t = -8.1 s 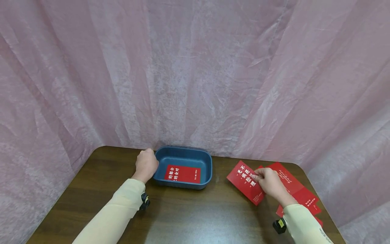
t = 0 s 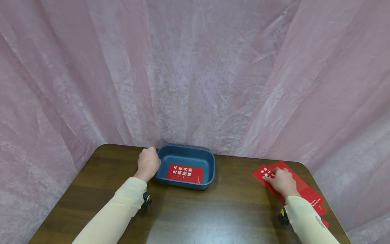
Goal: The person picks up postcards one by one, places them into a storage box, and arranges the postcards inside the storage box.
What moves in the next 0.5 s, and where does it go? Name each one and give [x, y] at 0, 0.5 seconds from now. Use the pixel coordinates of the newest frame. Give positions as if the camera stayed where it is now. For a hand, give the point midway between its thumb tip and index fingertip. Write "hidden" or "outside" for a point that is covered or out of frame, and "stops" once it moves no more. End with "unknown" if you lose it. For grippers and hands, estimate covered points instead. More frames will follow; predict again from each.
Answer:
red postcard reading 当下如水 未来如诗: [271, 183] [261, 180]
right hand: [266, 175] [257, 173]

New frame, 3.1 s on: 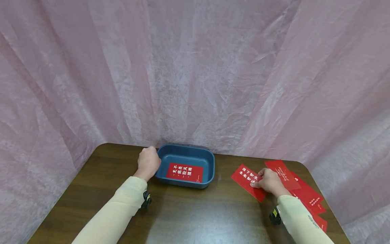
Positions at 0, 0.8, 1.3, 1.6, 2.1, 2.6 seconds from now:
red postcard reading 当下如水 未来如诗: [251, 182] [250, 182] [249, 179] [248, 177] [246, 172] [238, 158]
right hand: [253, 180] [252, 180] [252, 174] [251, 170] [250, 161] [242, 149]

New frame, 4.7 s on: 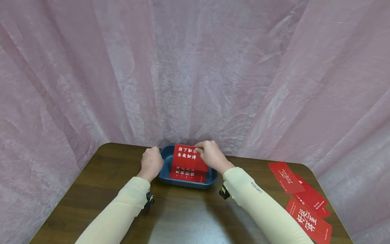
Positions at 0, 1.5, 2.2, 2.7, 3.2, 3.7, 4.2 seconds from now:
red postcard reading 当下如水 未来如诗: [190, 159] [188, 170] stops
right hand: [193, 149] [189, 163] [189, 164] [190, 163] [195, 157] [221, 142] [250, 150]

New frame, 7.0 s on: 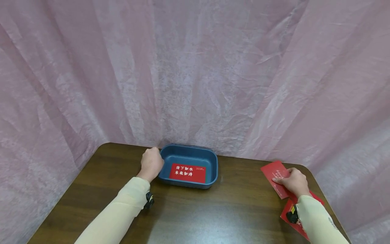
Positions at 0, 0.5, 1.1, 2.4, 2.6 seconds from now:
red postcard with thin cursive lettering: [278, 179] [273, 175] [264, 167] [239, 149] [235, 148]
right hand: [278, 175] [274, 170] [266, 159] [240, 140] [236, 139]

